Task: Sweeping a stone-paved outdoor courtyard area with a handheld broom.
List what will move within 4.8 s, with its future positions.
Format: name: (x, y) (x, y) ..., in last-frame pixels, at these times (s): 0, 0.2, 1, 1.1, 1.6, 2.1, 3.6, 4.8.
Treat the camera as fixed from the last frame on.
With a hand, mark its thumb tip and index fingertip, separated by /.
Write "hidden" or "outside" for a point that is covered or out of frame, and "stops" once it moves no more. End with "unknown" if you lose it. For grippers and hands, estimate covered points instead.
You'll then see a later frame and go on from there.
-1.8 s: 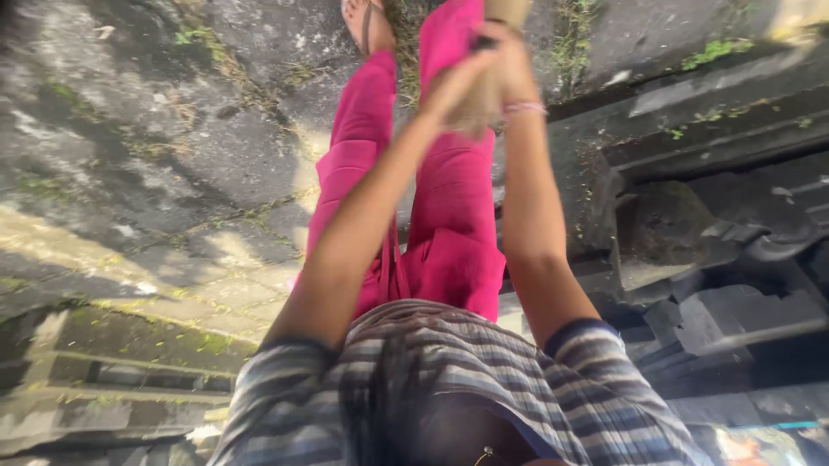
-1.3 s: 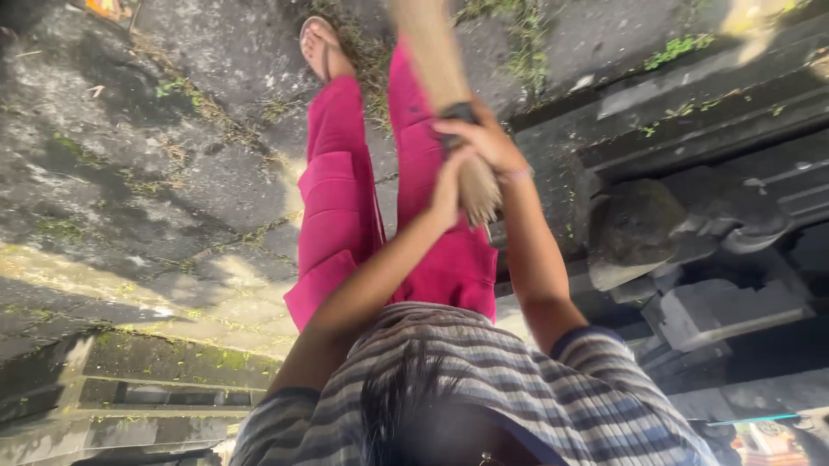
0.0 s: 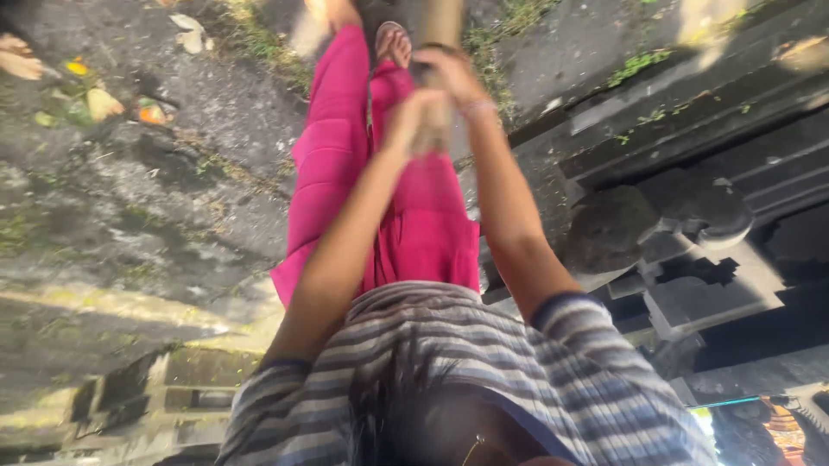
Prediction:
straw stick broom with black binding: (440, 31) (271, 43) outside outside outside outside outside outside
left hand: (436, 99)/(444, 108) (346, 110)/(360, 108) (519, 16)/(519, 39) (473, 32)/(488, 42) outside/(691, 7) (586, 13)/(596, 21) outside outside
right hand: (423, 62)/(415, 64) (296, 92)/(298, 87) (497, 8)/(484, 0) (445, 10)/(431, 3) outside outside outside outside

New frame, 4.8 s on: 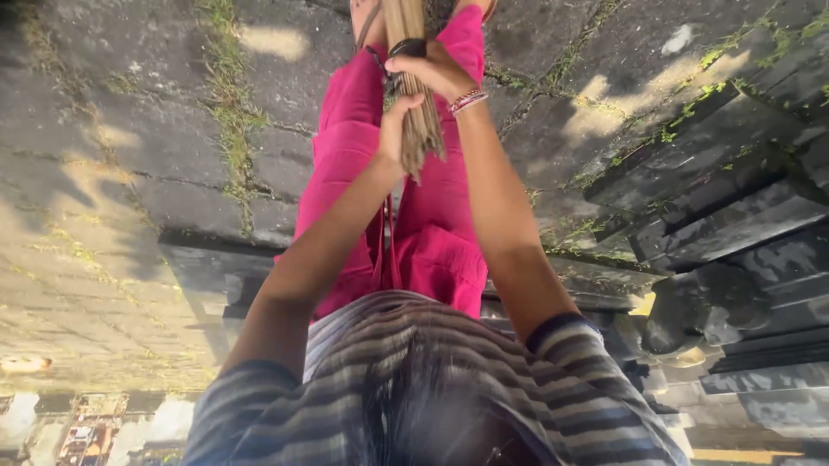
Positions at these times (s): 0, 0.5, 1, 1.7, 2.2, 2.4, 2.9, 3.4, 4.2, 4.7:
straw stick broom with black binding: (405, 26) (648, 81) outside outside outside outside outside outside outside outside
left hand: (429, 102)/(444, 108) (618, 147)/(601, 154) (505, 77)/(510, 86) outside/(664, 24) (500, 27)/(495, 12) (622, 2)/outside outside outside outside outside
right hand: (396, 67)/(395, 59) (620, 109)/(608, 101) (473, 44)/(465, 41) outside outside outside outside outside outside unknown

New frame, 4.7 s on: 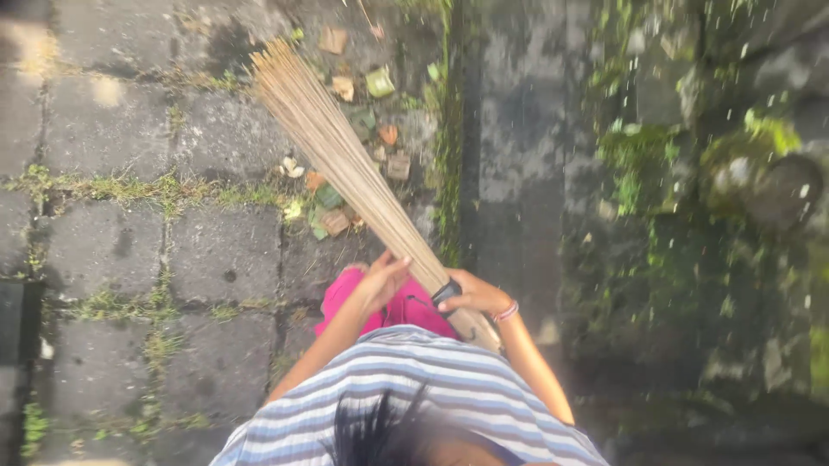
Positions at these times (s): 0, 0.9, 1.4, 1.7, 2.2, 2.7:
straw stick broom with black binding: (369, 201) (325, 212) (344, 196) (361, 208) (371, 205) (386, 201)
left hand: (409, 256)/(408, 244) (358, 229)/(340, 224) (356, 215)/(363, 215) (367, 222)/(372, 223) (367, 226)/(371, 231) (394, 213)/(393, 221)
right hand: (440, 306)/(426, 280) (328, 208)/(334, 210) (360, 194)/(356, 203) (375, 198)/(370, 207) (391, 189)/(404, 200) (405, 193)/(398, 204)

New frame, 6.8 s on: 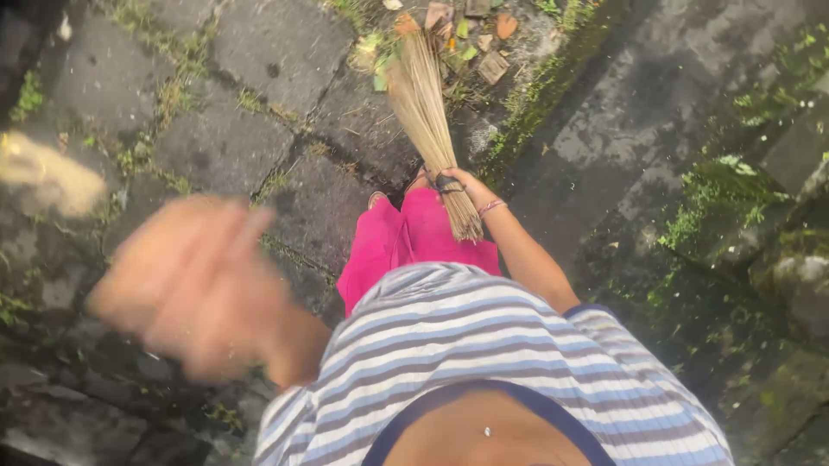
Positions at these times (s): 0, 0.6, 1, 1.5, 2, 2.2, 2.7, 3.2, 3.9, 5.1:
straw stick broom with black binding: (430, 132) (341, 230) (432, 157) (317, 218) (485, 123) (438, 146) (491, 79) (360, 127) (402, 71) (357, 63)
left hand: (284, 189)/(256, 169) (374, 240)/(393, 240) (426, 207)/(438, 215) (353, 243)/(372, 240) (488, 173)/(500, 189) (463, 189)/(481, 199) (513, 107)/(526, 116) (403, 142)/(422, 141) (426, 118)/(444, 127) (399, 77)/(415, 79)
right hand: (442, 171)/(434, 175) (361, 242)/(361, 250) (413, 187)/(422, 184) (336, 239)/(336, 229) (474, 146)/(490, 134) (444, 175)/(450, 153) (487, 91)/(487, 83) (390, 160)/(389, 137) (403, 103)/(417, 71) (379, 77)/(377, 63)

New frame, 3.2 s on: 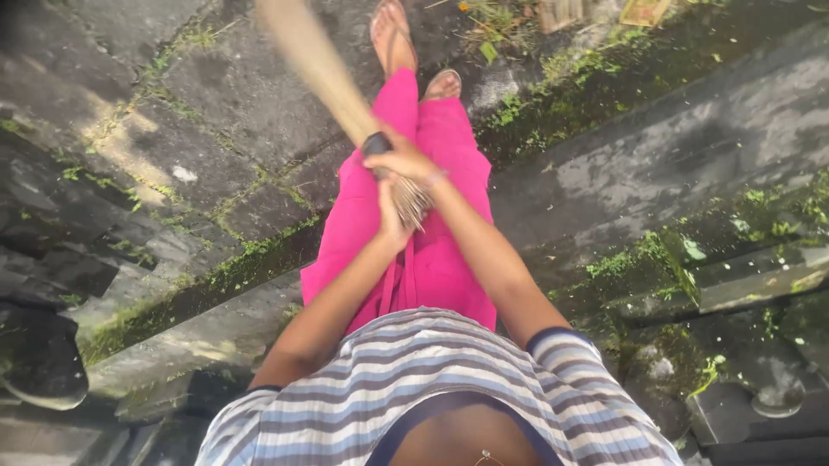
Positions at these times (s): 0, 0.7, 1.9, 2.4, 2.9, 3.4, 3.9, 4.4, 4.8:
straw stick broom with black binding: (345, 101) (435, 55) outside outside outside outside outside outside outside
left hand: (392, 171)/(417, 171) (434, 154)/(451, 174) (426, 66)/(448, 69) outside outside outside outside outside outside
right hand: (371, 159)/(381, 114) (414, 127)/(455, 69) (395, 54)/(405, 4) outside outside outside outside outside outside

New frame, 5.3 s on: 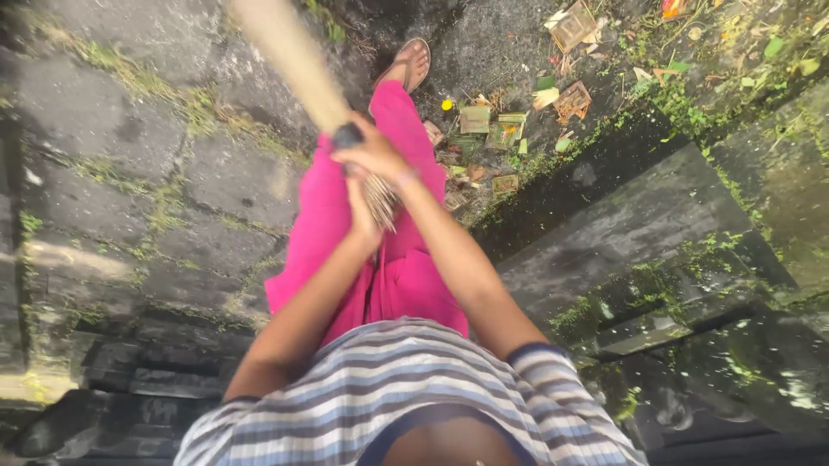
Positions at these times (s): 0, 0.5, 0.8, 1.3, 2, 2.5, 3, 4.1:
straw stick broom with black binding: (319, 98) (570, 26) outside outside outside outside outside outside
left hand: (356, 169)/(387, 168) (524, 105)/(534, 126) (357, 79)/(385, 103) (354, 22)/(395, 60) outside outside outside outside
right hand: (339, 150)/(350, 108) (521, 83)/(522, 73) (352, 26)/(352, 27) outside outside outside outside outside

